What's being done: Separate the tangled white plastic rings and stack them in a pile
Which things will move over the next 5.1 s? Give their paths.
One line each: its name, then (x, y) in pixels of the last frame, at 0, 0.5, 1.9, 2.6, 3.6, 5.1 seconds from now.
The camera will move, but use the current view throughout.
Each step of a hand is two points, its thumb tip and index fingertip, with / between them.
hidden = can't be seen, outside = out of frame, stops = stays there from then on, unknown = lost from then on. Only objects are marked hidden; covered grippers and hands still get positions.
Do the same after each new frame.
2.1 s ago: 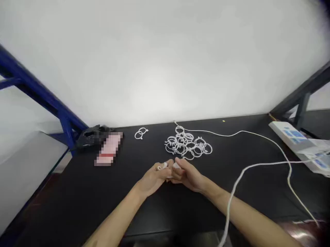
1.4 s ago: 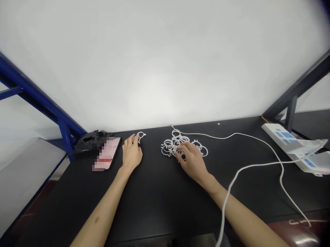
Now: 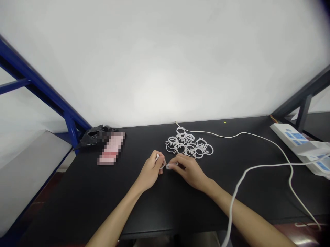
small bunch of white plastic rings: (161, 163) (168, 167) (168, 164) (170, 171) (170, 171) hidden
left hand: (164, 155)/(164, 161) (172, 163)/(173, 158) (166, 159)/(168, 162) (167, 164)/(164, 179) (167, 167)/(163, 182) (161, 160)/(159, 151)
right hand: (169, 166)/(169, 167) (170, 164)/(169, 160) (171, 165)/(167, 159) (168, 176)/(171, 176) (173, 169)/(177, 181) (179, 154)/(180, 147)

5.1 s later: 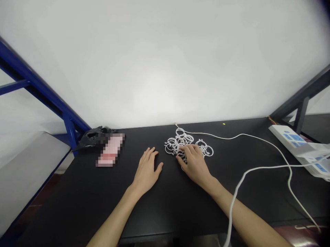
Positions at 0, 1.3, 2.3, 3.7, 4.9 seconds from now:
white plastic ring: hidden hidden hidden (169, 152) (164, 158)
left hand: (161, 162)/(159, 152) (161, 163)/(160, 154) (163, 160)/(164, 151) (167, 152)/(170, 150) (168, 153)/(168, 155)
right hand: (179, 155)/(179, 149) (182, 153)/(183, 140) (180, 152)/(179, 151) (170, 156)/(171, 147) (171, 157)/(167, 153)

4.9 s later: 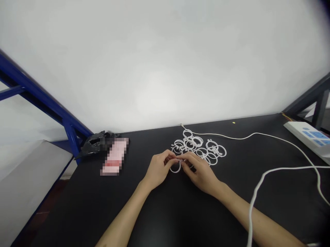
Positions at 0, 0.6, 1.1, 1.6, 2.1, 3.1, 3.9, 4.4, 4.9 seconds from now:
white plastic ring: (175, 166) (175, 160) (144, 146) (141, 147) stops
white plastic ring: hidden hidden hidden (174, 154) (173, 152) (175, 161) (143, 147) (141, 151) (141, 151)
left hand: (177, 158)/(177, 160) (179, 164)/(178, 154) (149, 147)/(146, 137) (174, 159)/(177, 156) (172, 156)/(174, 158) (180, 165)/(179, 155) (144, 148)/(144, 140) (179, 164)/(179, 149) (176, 160)/(181, 158)
right hand: (182, 163)/(176, 159) (184, 159)/(181, 159) (185, 158)/(184, 154) (185, 157)/(187, 152) (186, 154)/(188, 152) (183, 161)/(179, 161) (186, 157)/(184, 149) (183, 159)/(181, 155) (183, 159)/(180, 156)

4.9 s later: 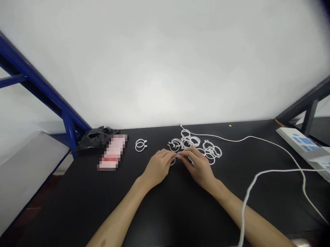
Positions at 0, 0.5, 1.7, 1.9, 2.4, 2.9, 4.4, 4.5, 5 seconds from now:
white plastic ring: (172, 159) (172, 158) (158, 149) (171, 158) (178, 172) (177, 171) (172, 162) stops
white plastic ring: hidden hidden (187, 159) (188, 159) (173, 157) (145, 142) stops
left hand: (174, 158)/(179, 157) (170, 153)/(175, 150) (156, 143)/(161, 144) (169, 153)/(171, 155) (177, 162)/(178, 147) (151, 143)/(144, 137) (170, 156)/(173, 155) (171, 157)/(174, 155) (176, 165)/(178, 153)
right hand: (181, 157)/(178, 154) (180, 160)/(174, 156) (187, 151)/(185, 149) (186, 152)/(184, 149) (182, 157)/(178, 157) (174, 187)/(178, 173) (180, 164)/(174, 160) (180, 163)/(175, 160) (181, 162)/(178, 161)

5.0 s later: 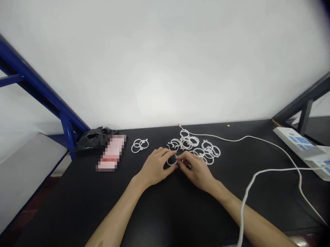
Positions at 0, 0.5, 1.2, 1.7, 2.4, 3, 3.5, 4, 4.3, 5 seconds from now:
white plastic ring: (172, 159) (164, 149) (140, 144) stops
white plastic ring: hidden hidden (173, 157) (173, 156) (171, 164) (173, 158) (172, 158) (171, 158) (171, 158) (152, 146)
left hand: (175, 165)/(178, 152) (169, 153)/(168, 142) (169, 152)/(167, 154) (171, 156)/(172, 152) (171, 156)/(175, 152) (175, 164)/(175, 152) (174, 163)/(176, 152) (173, 162)/(176, 151) (174, 163)/(176, 152) (157, 150)/(162, 139)
right hand: (180, 162)/(178, 161) (178, 159)/(175, 149) (178, 161)/(173, 164) (176, 164)/(173, 167) (178, 161)/(171, 158) (181, 158)/(178, 157) (179, 158)/(175, 155) (181, 156)/(175, 155) (180, 157)/(177, 157) (177, 160)/(175, 159)

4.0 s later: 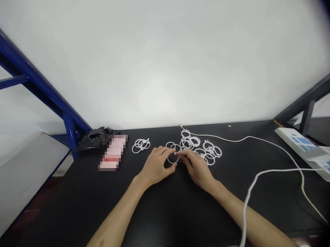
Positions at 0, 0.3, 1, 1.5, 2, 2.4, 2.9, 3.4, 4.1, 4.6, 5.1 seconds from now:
white plastic ring: (173, 158) (173, 158) (154, 146) (150, 145) stops
white plastic ring: hidden hidden (176, 154) (176, 154) (172, 158) (172, 159) (172, 159) (151, 147) (148, 151) stops
white plastic ring: (170, 147) (170, 147) (170, 147) (170, 147) (170, 147) (170, 147) (170, 147) (170, 147) (174, 154) stops
left hand: (174, 162)/(177, 151) (175, 163)/(177, 152) (159, 150)/(163, 140) (170, 156)/(173, 147) (176, 162)/(178, 150) (177, 163)/(176, 153) (177, 163)/(177, 153) (153, 147)/(154, 137) (168, 155)/(174, 155) (175, 160)/(174, 161) (177, 161)/(177, 162)
right hand: (182, 156)/(177, 155) (182, 157)/(178, 157) (178, 160)/(176, 159) (181, 159)/(177, 155) (181, 161)/(174, 159) (179, 161)/(174, 156) (180, 158)/(177, 158) (176, 160)/(170, 152) (179, 159)/(174, 158) (179, 161)/(173, 154) (181, 155)/(176, 153)

